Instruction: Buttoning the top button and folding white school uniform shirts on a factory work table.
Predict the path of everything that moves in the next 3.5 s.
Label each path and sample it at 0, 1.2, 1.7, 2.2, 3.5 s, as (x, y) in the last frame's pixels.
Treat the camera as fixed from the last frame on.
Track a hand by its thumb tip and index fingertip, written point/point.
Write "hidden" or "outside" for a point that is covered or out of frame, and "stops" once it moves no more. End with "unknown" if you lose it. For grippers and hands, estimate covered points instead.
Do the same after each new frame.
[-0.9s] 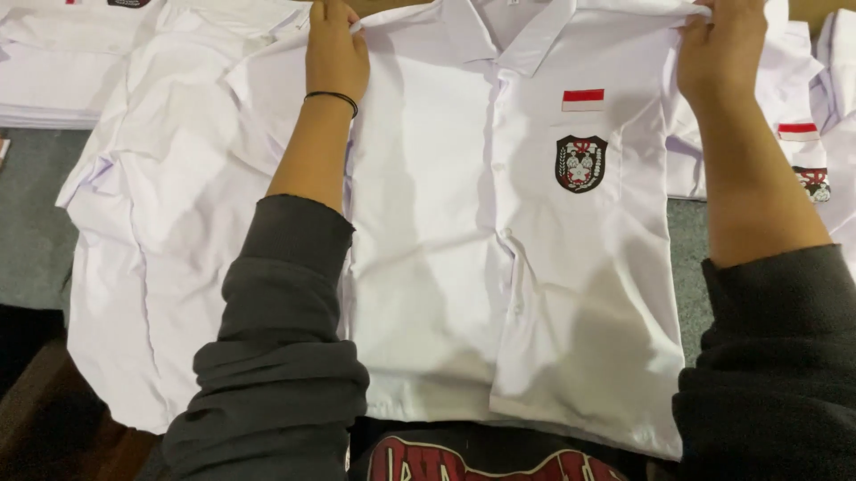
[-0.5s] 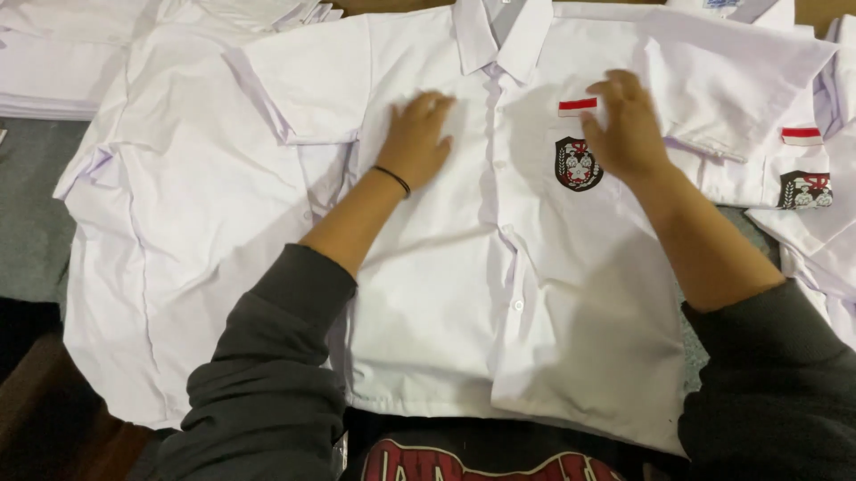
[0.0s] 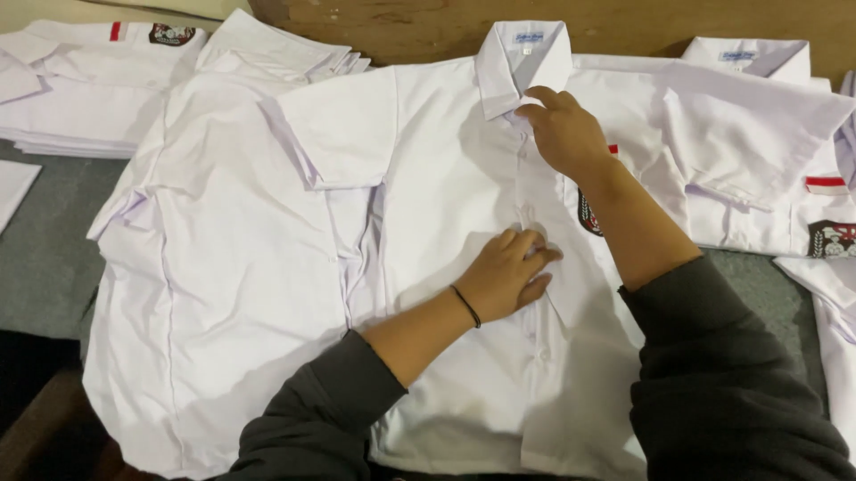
white school uniform shirt with flag and crest patches: (527, 257) (524, 241) (527, 239) (526, 239) (524, 261)
left hand: (550, 275)/(556, 254) (515, 153)/(526, 137) (524, 155)/(530, 135) (530, 150)/(527, 136) (528, 355)/(534, 292)
right hand: (538, 122)/(527, 115) (534, 101)/(534, 98) (538, 90)/(535, 90) (550, 104)/(536, 97) (535, 246)/(535, 200)

